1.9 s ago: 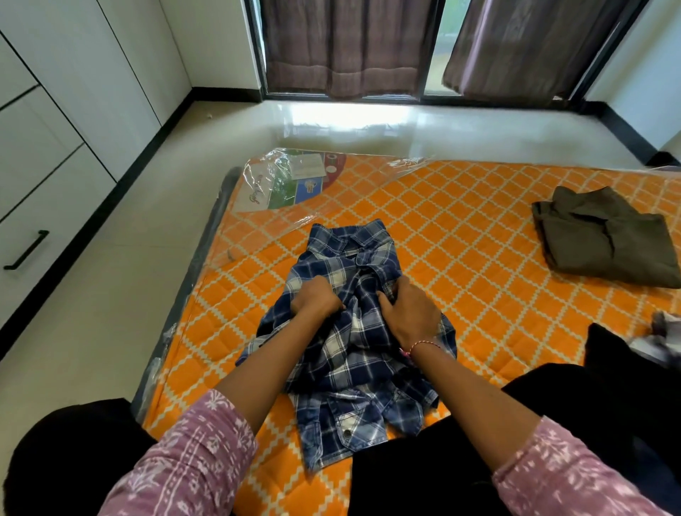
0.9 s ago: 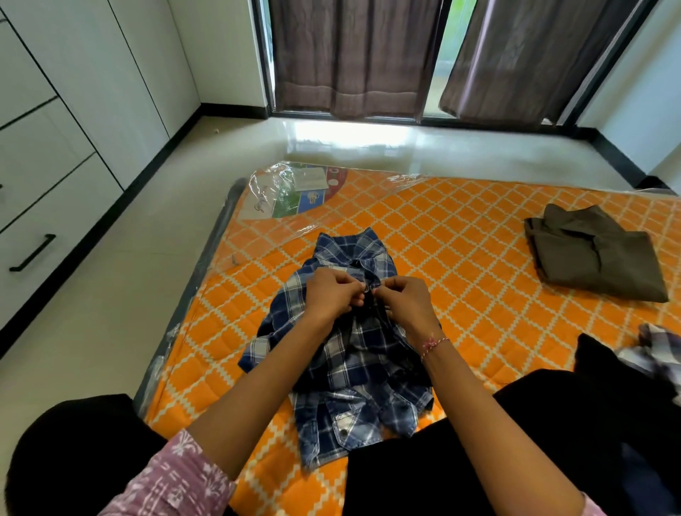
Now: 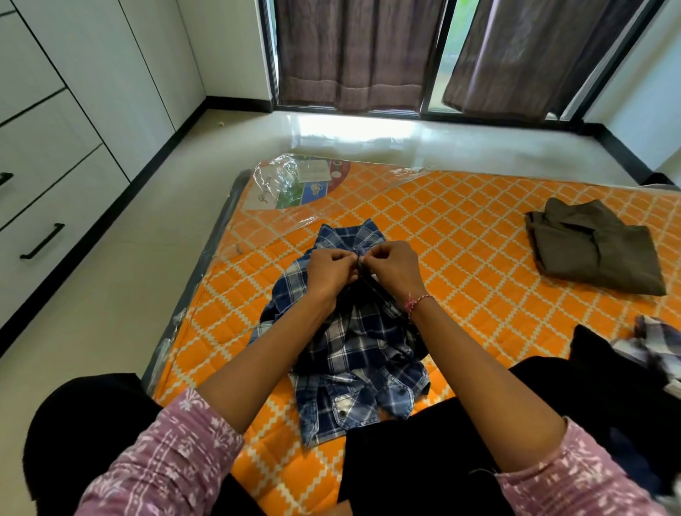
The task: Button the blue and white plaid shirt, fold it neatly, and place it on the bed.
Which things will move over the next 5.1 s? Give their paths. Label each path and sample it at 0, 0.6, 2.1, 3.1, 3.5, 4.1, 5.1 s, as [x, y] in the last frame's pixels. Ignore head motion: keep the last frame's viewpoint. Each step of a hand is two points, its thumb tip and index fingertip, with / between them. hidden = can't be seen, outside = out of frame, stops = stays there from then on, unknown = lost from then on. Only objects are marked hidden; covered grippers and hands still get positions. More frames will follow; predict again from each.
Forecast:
left hand: [353, 257]/[360, 260] [365, 240]/[366, 245] [350, 278]/[351, 282] [360, 277]/[362, 280] [363, 255]/[359, 268] [355, 267]/[346, 262] [320, 258]/[330, 258]
right hand: [366, 258]/[365, 266] [373, 240]/[373, 254] [373, 285]/[382, 291] [371, 284]/[371, 286] [367, 264]/[365, 272] [369, 221]/[370, 226] [374, 266]/[370, 270]

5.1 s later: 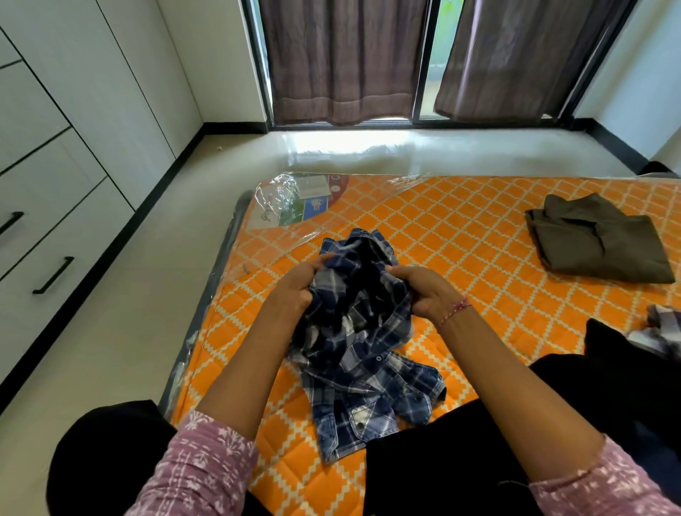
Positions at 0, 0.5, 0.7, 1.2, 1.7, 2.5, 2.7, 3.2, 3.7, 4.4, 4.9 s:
blue and white plaid shirt: [356, 340] [359, 347] [358, 346] [346, 344] [340, 330] [339, 335] [342, 331] [339, 331] [344, 325] [336, 321] [343, 342]
left hand: [327, 271]/[336, 270] [341, 297]/[332, 292] [325, 282]/[330, 292] [295, 246]/[303, 253] [306, 221]/[313, 222] [245, 255]/[253, 248] [286, 237]/[295, 240] [315, 254]/[315, 234] [314, 237]/[303, 220] [274, 223]/[282, 230] [311, 287]/[297, 270]
right hand: [380, 275]/[377, 279] [370, 301]/[372, 297] [373, 296]/[371, 293] [368, 284]/[368, 282] [354, 257]/[358, 246] [366, 236]/[356, 232] [383, 228]/[373, 226] [352, 235]/[347, 238] [367, 222]/[362, 224] [391, 211]/[383, 211] [398, 278]/[396, 283]

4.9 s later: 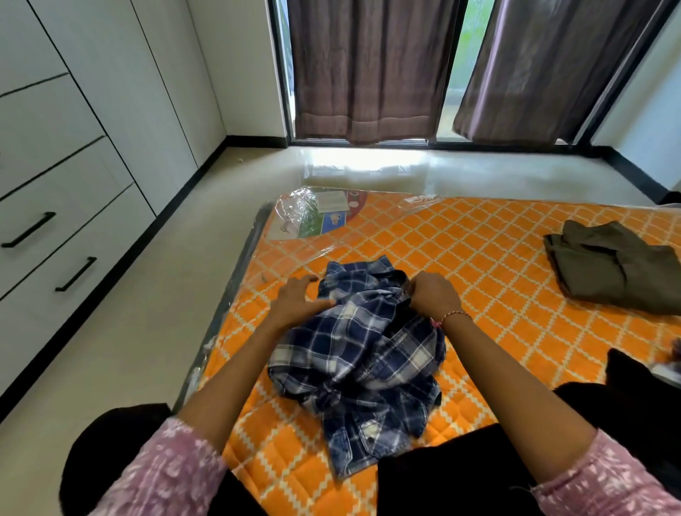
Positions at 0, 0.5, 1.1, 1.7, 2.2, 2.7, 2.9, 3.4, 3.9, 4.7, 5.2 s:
blue and white plaid shirt: [360, 356] [364, 350] [358, 317] [363, 349] [351, 341] [347, 338] [345, 337] [350, 341] [344, 345] [343, 344] [350, 347]
left hand: [331, 299]/[317, 282] [326, 253]/[330, 258] [327, 190]/[335, 191] [309, 290]/[305, 284] [391, 458]/[372, 383] [386, 345]/[377, 344] [385, 352]/[382, 355] [381, 338]/[383, 348] [389, 343]/[390, 352] [382, 327]/[392, 329] [389, 312]/[392, 321]
right hand: [417, 296]/[415, 300] [432, 271]/[426, 273] [354, 245]/[357, 244] [391, 274]/[385, 262] [425, 336]/[421, 338] [421, 316]/[417, 324] [419, 322]/[416, 326] [416, 344]/[408, 331] [401, 348]/[408, 352] [396, 332]/[397, 339] [397, 317]/[398, 322]

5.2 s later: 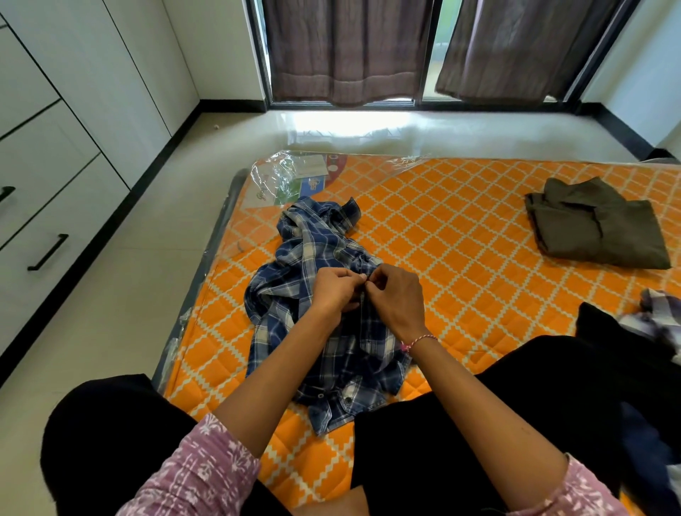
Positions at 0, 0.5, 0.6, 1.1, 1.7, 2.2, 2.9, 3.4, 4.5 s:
blue and white plaid shirt: [325, 311] [326, 312] [327, 311] [338, 312] stops
left hand: [363, 275]/[366, 283] [358, 270]/[362, 283] [358, 268]/[365, 279] [341, 284]/[334, 279] [335, 281]/[338, 277] [349, 272]/[341, 273] [362, 276]/[362, 276] [364, 278]/[366, 278] [364, 251]/[362, 270]
right hand: [371, 280]/[372, 285] [370, 277]/[369, 284] [371, 270]/[367, 277] [374, 220]/[373, 223] [367, 297]/[383, 289] [377, 295]/[379, 306] [374, 283]/[378, 290] [374, 285]/[371, 289] [374, 257]/[374, 269]

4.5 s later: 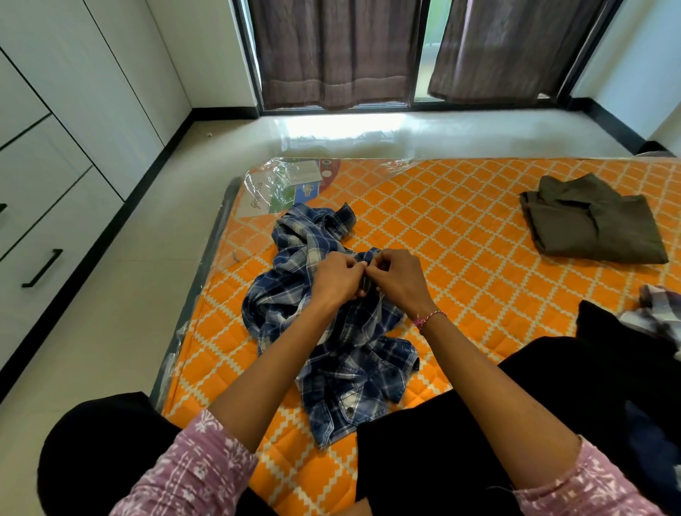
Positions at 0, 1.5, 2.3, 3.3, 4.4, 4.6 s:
left hand: [361, 259]/[360, 278] [353, 333]/[325, 275] [356, 290]/[357, 293] [359, 285]/[359, 294] [363, 277]/[360, 291] [352, 266]/[357, 280]
right hand: [371, 264]/[372, 277] [359, 306]/[368, 309] [379, 308]/[378, 307] [368, 289]/[380, 284] [378, 281]/[379, 276] [364, 272]/[382, 266]

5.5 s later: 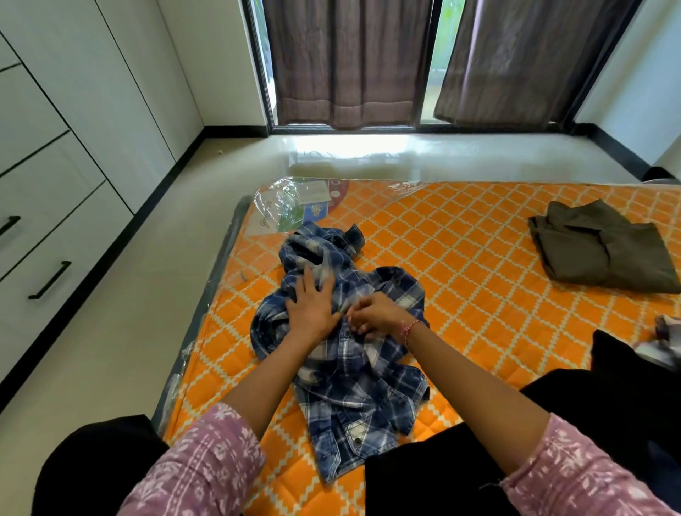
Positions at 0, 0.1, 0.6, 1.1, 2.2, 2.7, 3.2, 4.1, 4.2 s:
blue and white plaid shirt: [340, 346] [343, 344] [336, 345] [333, 298] [328, 224] [371, 153] [380, 167] [368, 200] [370, 200]
left hand: [338, 311]/[329, 280] [333, 317]/[329, 302] [297, 254]/[286, 265] [292, 213]/[294, 217] [241, 73]/[246, 85] outside outside [215, 64]/[224, 79] [223, 49]/[235, 56]
right hand: [355, 317]/[352, 325] [364, 288]/[363, 298] [339, 259]/[351, 266] [339, 204]/[332, 199] [389, 97]/[394, 97] outside outside [499, 9]/[496, 16] [508, 5]/[502, 11]

